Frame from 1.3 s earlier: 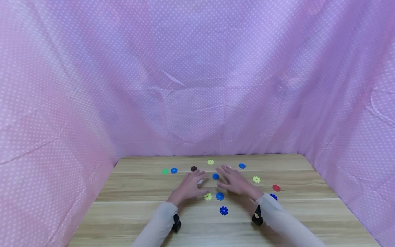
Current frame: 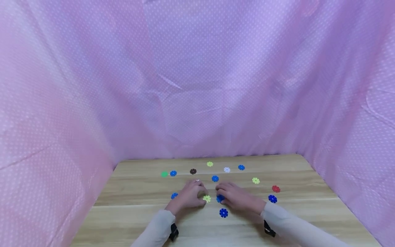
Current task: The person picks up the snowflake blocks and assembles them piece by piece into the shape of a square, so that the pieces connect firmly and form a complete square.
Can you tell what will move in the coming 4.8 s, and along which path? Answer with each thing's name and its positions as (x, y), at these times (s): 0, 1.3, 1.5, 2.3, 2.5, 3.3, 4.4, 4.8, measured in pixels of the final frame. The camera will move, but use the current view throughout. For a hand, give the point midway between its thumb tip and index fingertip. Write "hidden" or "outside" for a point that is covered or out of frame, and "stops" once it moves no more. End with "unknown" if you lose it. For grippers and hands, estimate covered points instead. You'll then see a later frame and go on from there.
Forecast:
yellow snowflake block: (207, 198) (211, 185) (211, 180) (212, 178) (214, 179) (210, 181) (201, 179) (201, 179)
blue snowflake block: (220, 198) (218, 181) (216, 178) (217, 177) (217, 177) (214, 178) (208, 178) (207, 178)
left hand: (206, 201) (209, 186) (209, 181) (210, 178) (212, 180) (213, 182) (208, 180) (207, 180)
right hand: (218, 200) (218, 181) (217, 178) (217, 176) (217, 177) (214, 180) (221, 180) (214, 180)

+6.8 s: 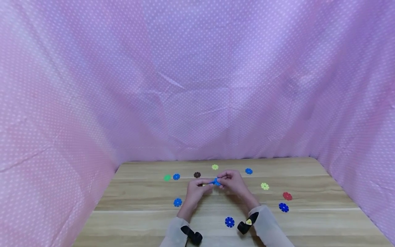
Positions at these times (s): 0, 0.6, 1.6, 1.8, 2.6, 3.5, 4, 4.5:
yellow snowflake block: (265, 186) (265, 186) (265, 186) (265, 186) (264, 186) (243, 179) (221, 176) (216, 177)
right hand: (216, 181) (217, 181) (216, 179) (217, 177) (263, 185) (243, 180) (222, 178) (216, 179)

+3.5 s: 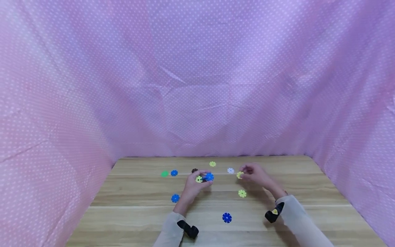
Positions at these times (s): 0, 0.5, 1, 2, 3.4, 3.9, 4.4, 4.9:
yellow snowflake block: (240, 175) (219, 172) (214, 173) (214, 173) (211, 173) (213, 174) (215, 175) (216, 176)
dark blue snowflake block: (227, 218) (227, 218) (227, 218) (227, 218) (228, 217) (225, 200) (221, 173) (220, 174)
right hand: (240, 176) (220, 174) (213, 175) (214, 175) (227, 221) (225, 202) (222, 174) (221, 174)

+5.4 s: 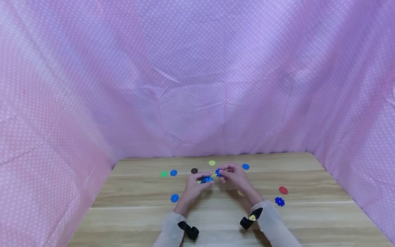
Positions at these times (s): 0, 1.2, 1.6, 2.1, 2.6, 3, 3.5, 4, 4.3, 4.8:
yellow snowflake block: (199, 182) hidden hidden hidden hidden hidden hidden (202, 195) (203, 197) (204, 199)
blue snowflake block: (203, 181) (203, 182) hidden hidden hidden hidden hidden (205, 190) stops
blue snowflake block: (208, 179) (208, 179) (208, 182) (207, 182) (206, 183) (205, 182) (206, 181) (208, 184) stops
blue snowflake block: (246, 167) (246, 167) (246, 167) (246, 167) (246, 167) (246, 167) (245, 167) (238, 170) (229, 171) (220, 175)
right hand: (219, 173) (217, 173) (218, 175) (217, 177) (223, 172) (241, 166) (244, 170) (237, 172) (229, 173) (220, 179)

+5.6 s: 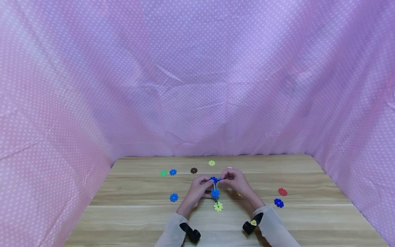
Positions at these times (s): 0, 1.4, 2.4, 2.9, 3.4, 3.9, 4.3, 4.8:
yellow snowflake block: (239, 193) (239, 193) (239, 192) (226, 180) (223, 179) stops
right hand: (220, 182) (223, 184) (239, 193) (226, 181) (223, 180) stops

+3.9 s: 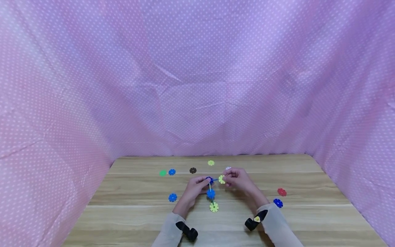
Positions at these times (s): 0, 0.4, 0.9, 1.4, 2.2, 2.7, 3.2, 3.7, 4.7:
yellow snowflake block: (214, 207) (215, 208) (215, 209) (212, 210) (214, 215) (213, 215) stops
blue snowflake block: (212, 201) (213, 202) (213, 203) (212, 204) (212, 209) (210, 209) stops
blue snowflake block: (211, 194) (212, 195) (212, 196) (210, 197) (209, 202) (208, 201) stops
yellow snowflake block: (210, 187) (211, 188) (211, 188) (210, 190) (208, 194) (207, 194) stops
yellow snowflake block: (222, 179) (221, 179) (221, 180) (220, 182) (218, 186) (217, 185) (215, 185) stops
white snowflake block: (228, 169) (228, 169) (228, 169) (228, 169) (228, 169) (229, 170) (229, 174) (222, 179) (220, 179)
right hand: (222, 180) (221, 180) (220, 179) (220, 181) (230, 172) (228, 172) (229, 176) (222, 181) (220, 181)

